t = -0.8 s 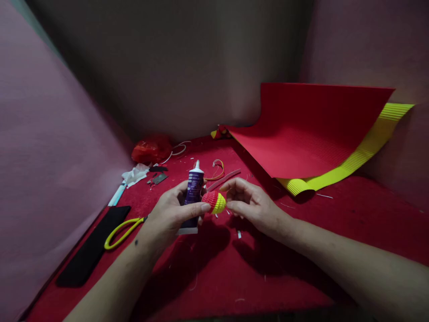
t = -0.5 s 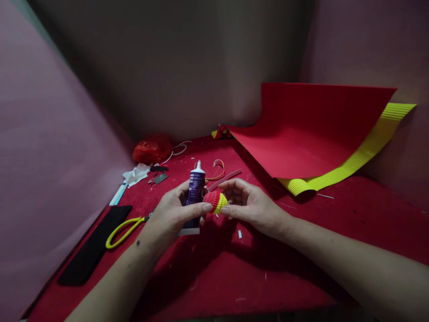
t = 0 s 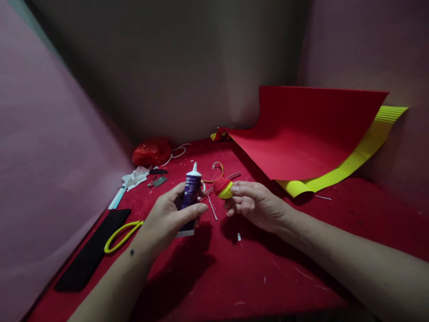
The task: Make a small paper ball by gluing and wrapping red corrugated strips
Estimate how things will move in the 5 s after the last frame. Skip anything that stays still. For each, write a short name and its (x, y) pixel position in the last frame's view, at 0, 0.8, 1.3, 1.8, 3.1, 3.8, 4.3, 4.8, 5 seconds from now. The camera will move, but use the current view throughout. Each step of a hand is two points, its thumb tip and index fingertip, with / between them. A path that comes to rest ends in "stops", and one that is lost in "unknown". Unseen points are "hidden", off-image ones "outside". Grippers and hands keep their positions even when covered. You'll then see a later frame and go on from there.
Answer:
red and yellow paper ball: (223, 187) (226, 182) (227, 180) (227, 180) (228, 179) (227, 179) (228, 178) stops
purple glue tube: (190, 199) (205, 221) (201, 229) (199, 230) (198, 232) (198, 232) (186, 218) (157, 180) (160, 182)
left hand: (211, 204)/(204, 194) (223, 234)/(220, 220) (222, 233)/(212, 234) (218, 231)/(213, 233) (216, 229)/(221, 225) (216, 234)/(214, 238) (202, 221)/(197, 220) (164, 188)/(159, 184) (167, 190)/(161, 185)
right hand: (231, 191)/(228, 190) (232, 186)/(233, 179) (233, 187)/(235, 175) (232, 187)/(234, 174) (236, 184)/(233, 181) (236, 184)/(233, 180) (236, 182)/(235, 176) stops

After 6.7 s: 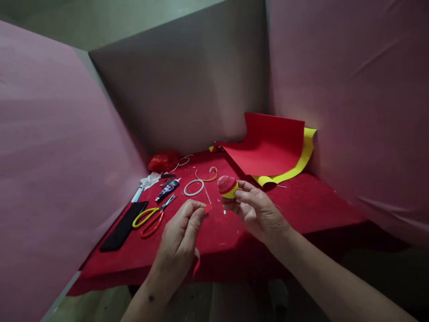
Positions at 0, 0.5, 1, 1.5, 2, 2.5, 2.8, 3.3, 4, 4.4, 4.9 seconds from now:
red and yellow paper ball: (228, 187) (237, 206) (238, 209) (240, 211) (243, 212) (245, 212) (245, 213) (248, 213) (250, 215) (248, 220) (245, 224)
red corrugated paper strip: (206, 210) (230, 224) (234, 221) (237, 223) (238, 224) (241, 224) (242, 225) (243, 229) (243, 229) (238, 230) (235, 233)
left hand: (205, 209)/(209, 214) (233, 232)/(224, 226) (234, 225)/(229, 227) (235, 224)/(232, 227) (239, 225)/(236, 230) (239, 227)/(239, 233) (240, 234)/(239, 231) (237, 240)/(237, 248) (233, 234)/(235, 240) (231, 230)/(234, 226) (234, 233)/(237, 214)
right hand: (234, 193)/(235, 184) (245, 216)/(248, 201) (245, 219)/(250, 204) (248, 222)/(251, 207) (248, 227)/(253, 206) (248, 224)/(254, 206) (248, 222)/(253, 207) (250, 221)/(256, 208) (260, 218)/(258, 209) (260, 220)/(249, 213) (257, 221)/(241, 216)

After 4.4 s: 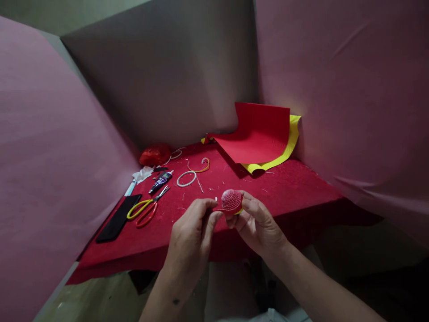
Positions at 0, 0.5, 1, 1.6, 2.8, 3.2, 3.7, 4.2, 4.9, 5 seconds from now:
red and yellow paper ball: (232, 201) (229, 205) (227, 212) (224, 216) (226, 209) (226, 210) (229, 210) (234, 204) stops
red corrugated paper strip: (223, 211) (221, 214) (216, 217) (214, 223) (214, 211) (214, 211) (217, 212) (223, 211) (230, 214) (230, 214)
left hand: (217, 212)/(220, 208) (220, 214)/(223, 197) (221, 220)/(221, 195) (220, 229)/(221, 208) (227, 216)/(227, 209) (227, 217)/(225, 210) (228, 216)/(225, 212) (231, 220)/(228, 205) (228, 219)/(220, 227) (227, 218)/(221, 225)
right hand: (242, 200)/(234, 196) (240, 201)/(226, 198) (237, 203)/(224, 207) (231, 205)/(220, 207) (226, 222)/(232, 201) (228, 226)/(232, 200) (231, 222)/(237, 201) (240, 200)/(238, 196) (246, 200)/(239, 194) (246, 200)/(239, 195)

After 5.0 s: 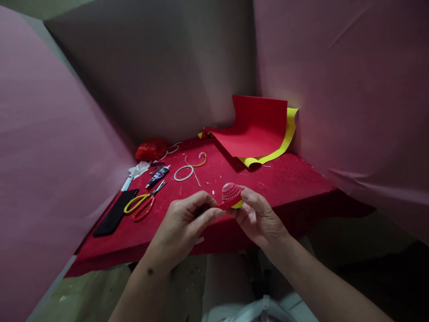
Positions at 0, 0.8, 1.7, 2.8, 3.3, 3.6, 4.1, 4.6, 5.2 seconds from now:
red and yellow paper ball: (232, 195) (231, 197) (229, 202) (227, 204) (229, 204) (228, 204) (230, 203) (234, 204) (239, 202)
red corrugated paper strip: (225, 206) (226, 207) (216, 203) (216, 204) (216, 205) (216, 205) (227, 214) (231, 215) (231, 215)
left hand: (222, 209)/(216, 216) (224, 206)/(219, 198) (224, 210)/(223, 195) (226, 213)/(226, 196) (229, 211)/(226, 203) (229, 212)/(225, 205) (230, 213)/(227, 206) (229, 215)/(228, 205) (228, 221)/(224, 212)
right hand: (241, 192)/(234, 187) (240, 192)/(232, 188) (238, 195)/(224, 196) (236, 195)/(220, 197) (233, 211)/(233, 194) (234, 210)/(233, 194) (232, 214)/(235, 192) (236, 208)/(235, 195) (247, 202)/(237, 194)

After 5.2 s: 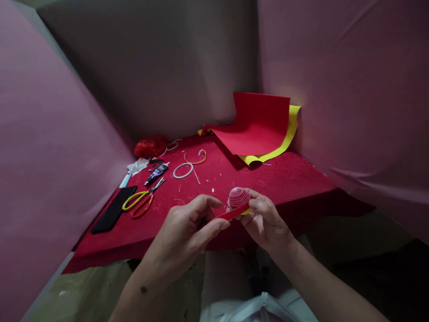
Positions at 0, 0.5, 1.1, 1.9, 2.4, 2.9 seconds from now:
red and yellow paper ball: (239, 200) (241, 203) (236, 206) (232, 214) (232, 216) (226, 217)
red corrugated paper strip: (231, 214) (233, 219) (227, 220) (223, 222) (231, 225) (211, 218)
left hand: (229, 219)/(225, 210) (232, 226)/(234, 217) (225, 226)/(230, 218) (218, 226)/(225, 223) (230, 226)/(236, 215) (224, 229)/(226, 212)
right hand: (248, 200)/(238, 192) (250, 205)/(237, 195) (246, 203)/(235, 192) (241, 214)/(230, 203) (240, 217)/(226, 196) (239, 222)/(227, 199)

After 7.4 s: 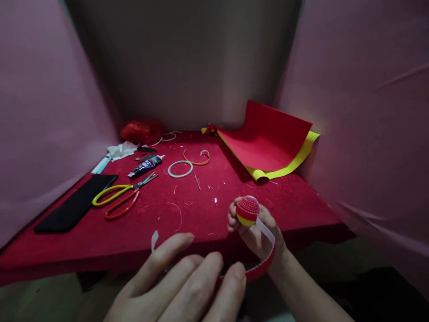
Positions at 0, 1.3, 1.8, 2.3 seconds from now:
red and yellow paper ball: (247, 211) (240, 191) (241, 193) (245, 191)
red corrugated paper strip: (260, 270) (216, 186) (221, 187) (222, 186)
left hand: (216, 292)/(239, 276) (151, 177)/(151, 167) unknown
right hand: (256, 214)/(238, 203) (240, 190)/(241, 191) (243, 192)/(243, 193) (251, 189)/(249, 190)

